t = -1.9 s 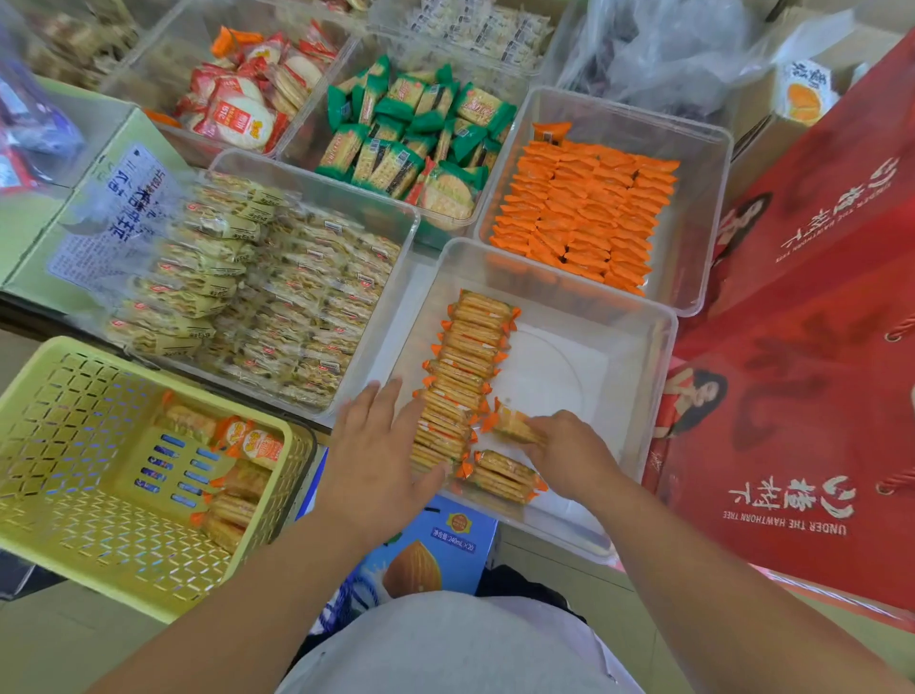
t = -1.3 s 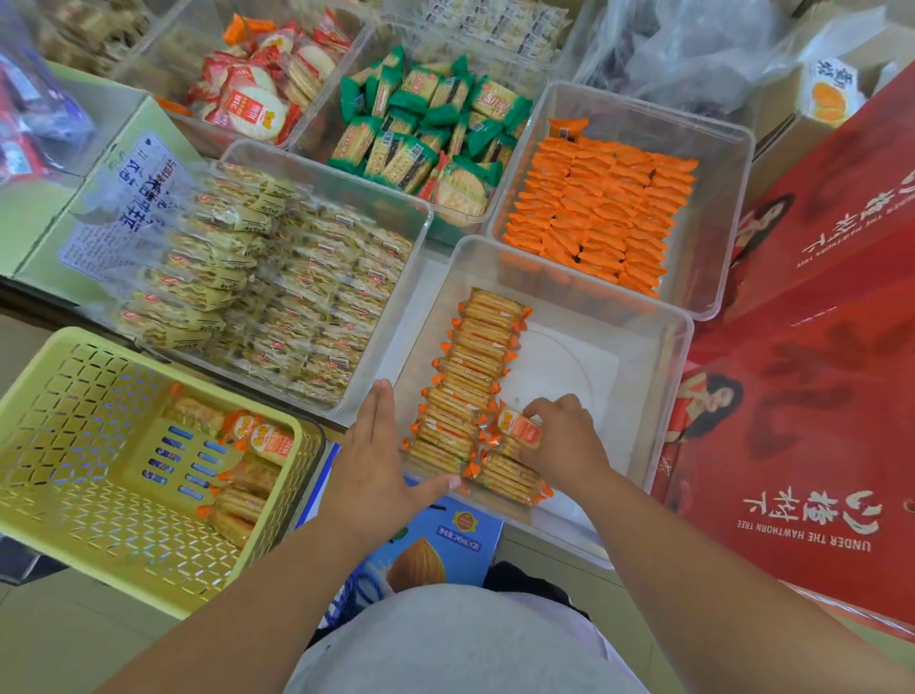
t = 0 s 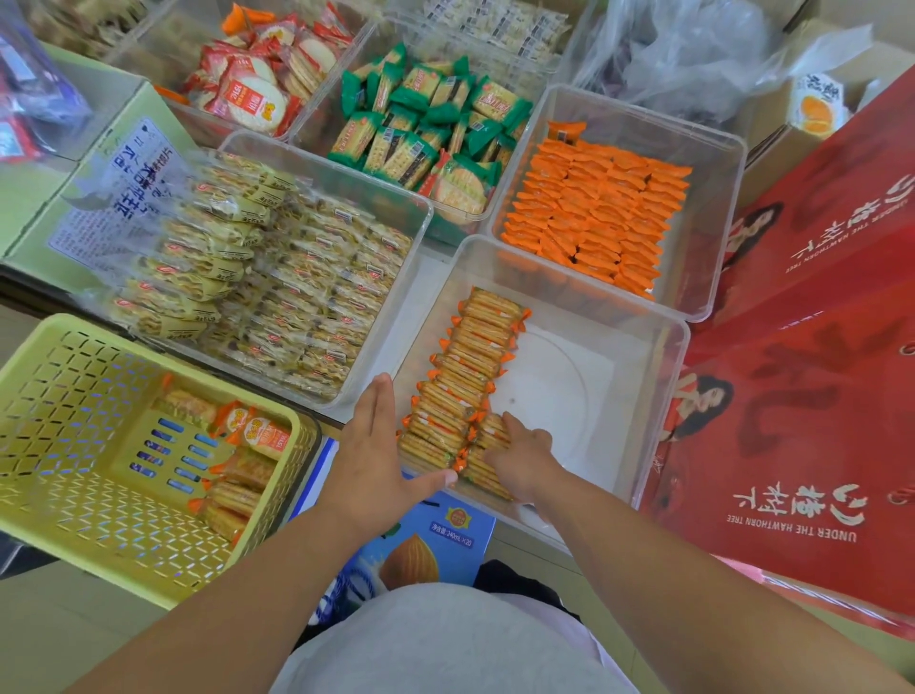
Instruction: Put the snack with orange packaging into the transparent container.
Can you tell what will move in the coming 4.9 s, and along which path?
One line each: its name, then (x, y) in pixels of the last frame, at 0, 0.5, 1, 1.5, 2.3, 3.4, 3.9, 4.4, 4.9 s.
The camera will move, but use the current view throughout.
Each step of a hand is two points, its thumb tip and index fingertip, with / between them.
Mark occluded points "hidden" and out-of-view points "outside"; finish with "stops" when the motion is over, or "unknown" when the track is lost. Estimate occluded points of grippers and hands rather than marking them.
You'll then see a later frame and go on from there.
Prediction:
orange-ended snack packet: (495, 428) (511, 438) stops
bunch of orange-ended snack packets: (254, 448) (254, 448) (254, 448) (254, 448) (254, 448) (251, 470) (171, 459) (282, 478) (457, 524)
bunch of orange-ended snack packets: (189, 406) (189, 406) (189, 406) (190, 441) (227, 442) (245, 443) (145, 428) (213, 485) (388, 511)
left hand: (453, 469)/(379, 370) (390, 491)/(383, 426) (175, 453)/(192, 405) (168, 452)/(188, 428) (229, 465)/(224, 442) (220, 492)/(252, 425) (149, 489)/(156, 434) (260, 513)/(274, 461) (434, 500)/(436, 470)
right hand: (485, 450)/(508, 412) (477, 451)/(514, 418) (241, 513)/(261, 461) (272, 504)/(258, 486) (267, 502)/(252, 483) (270, 503)/(251, 487) (201, 501)/(257, 442) (276, 449)/(272, 439) (446, 493)/(418, 480)

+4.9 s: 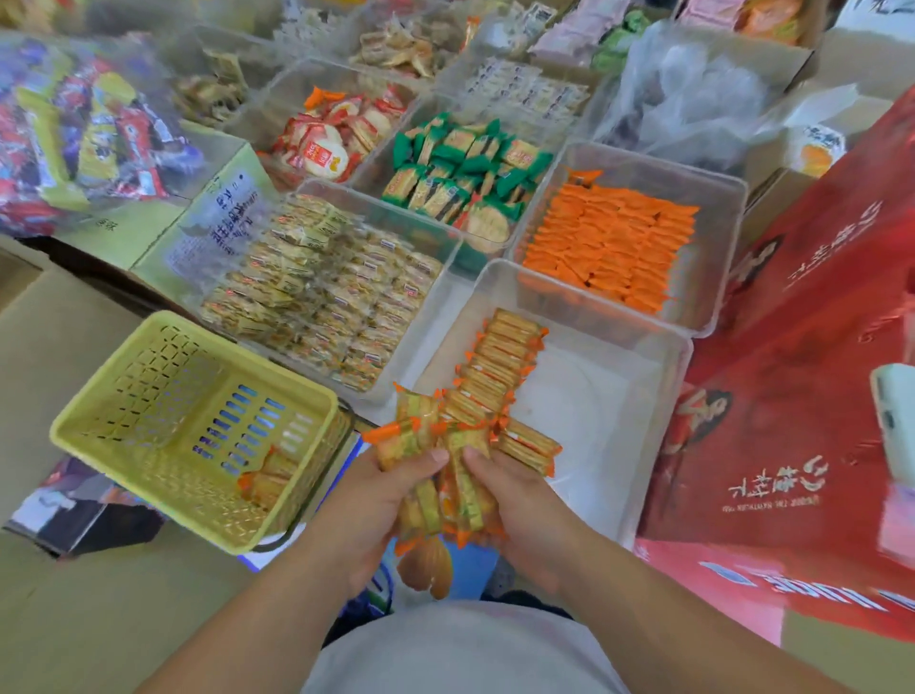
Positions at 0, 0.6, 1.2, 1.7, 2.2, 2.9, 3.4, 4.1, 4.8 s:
bunch of orange-ended snack packets: (467, 479) (572, 381) (535, 414) (531, 414) (542, 420) stops
bunch of orange-ended snack packets: (410, 465) (401, 409) (395, 412) (395, 408) (411, 400) (568, 382) (543, 384) (536, 389) (558, 392)
left hand: (449, 455)/(453, 438) (433, 419)/(424, 426) (430, 425)/(422, 421) (433, 417)/(423, 426) (432, 369)/(440, 375) (455, 449)/(400, 386) (402, 426)/(395, 435) (404, 425)/(396, 435) (282, 449)/(292, 429)
right hand: (460, 450)/(438, 447) (555, 381)/(573, 373) (557, 419)/(556, 398) (535, 422)/(550, 394) (424, 414)/(425, 391) (585, 406)/(583, 375) (559, 394)/(554, 362) (531, 396)/(544, 366) (305, 456)/(319, 418)

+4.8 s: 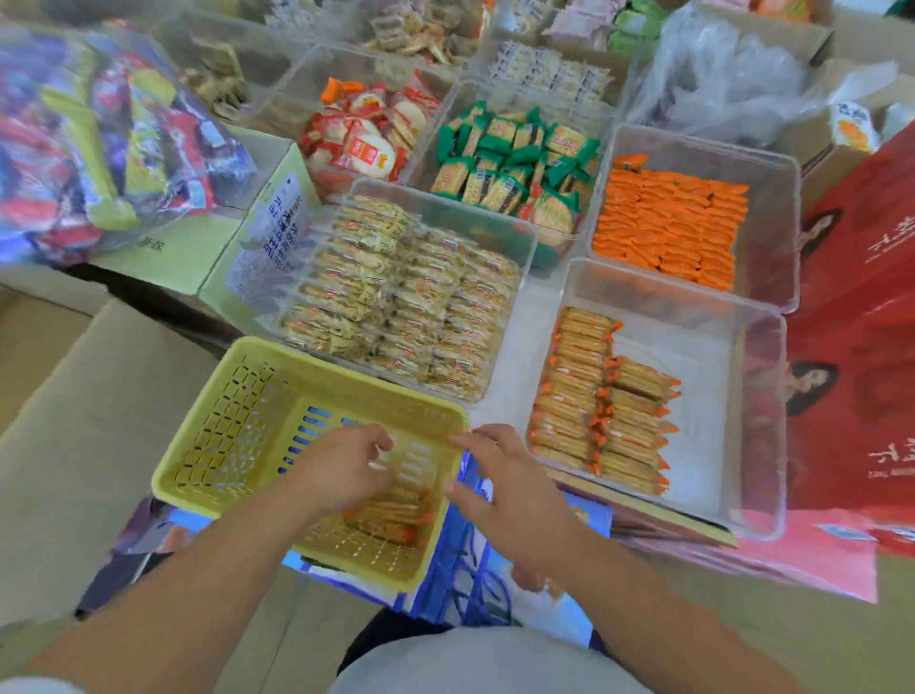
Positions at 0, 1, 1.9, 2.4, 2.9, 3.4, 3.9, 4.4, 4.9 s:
bunch of orange-ended snack packets: (389, 514) (398, 517) (368, 470) (557, 482) (624, 482) (626, 446) (630, 414) (680, 337) (662, 344)
left hand: (391, 472)/(391, 450) (380, 536)/(398, 492) (392, 482)/(411, 458) (527, 454)/(531, 456) (591, 457)/(597, 444) (601, 423)/(609, 406) (589, 386)/(609, 380) (588, 427)/(541, 360) (574, 434)/(538, 362)
right hand: (446, 480)/(444, 437) (437, 506)/(429, 464) (385, 489)/(388, 469) (587, 474)/(564, 470) (621, 457)/(603, 437) (616, 428)/(598, 402) (597, 416)/(600, 382) (662, 365)/(691, 320) (659, 374)/(660, 322)

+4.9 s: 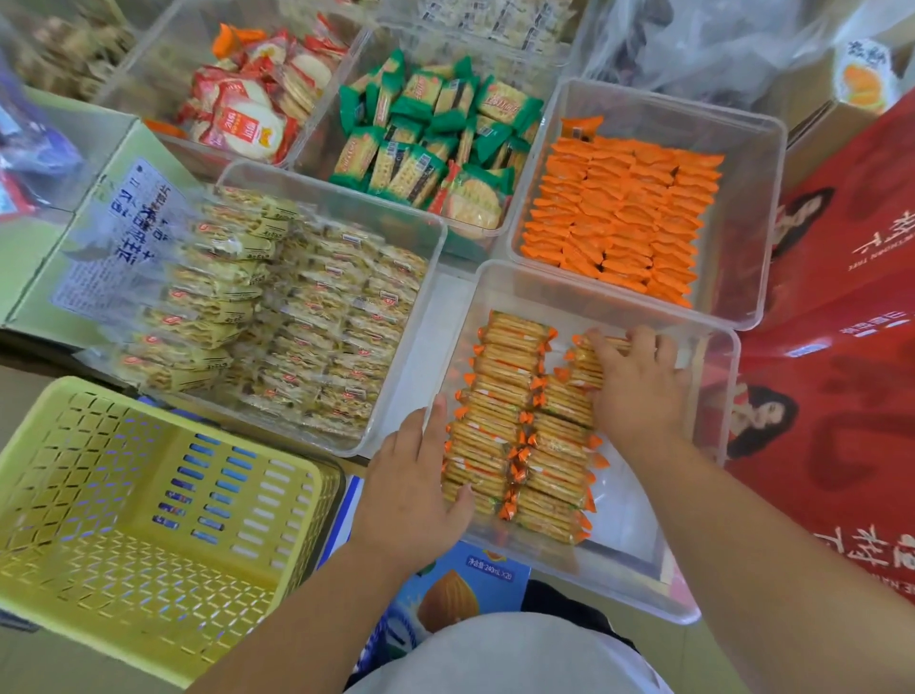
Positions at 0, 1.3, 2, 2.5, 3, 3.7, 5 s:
bunch of orange-ended snack packets: (593, 361) (583, 358) (573, 352) (579, 359) stops
right hand: (594, 390)/(597, 329) (568, 367)/(616, 359) (569, 356)/(602, 347) (550, 430)/(558, 416) (583, 394)/(617, 390) (523, 401)/(555, 347) (543, 467)/(605, 442)

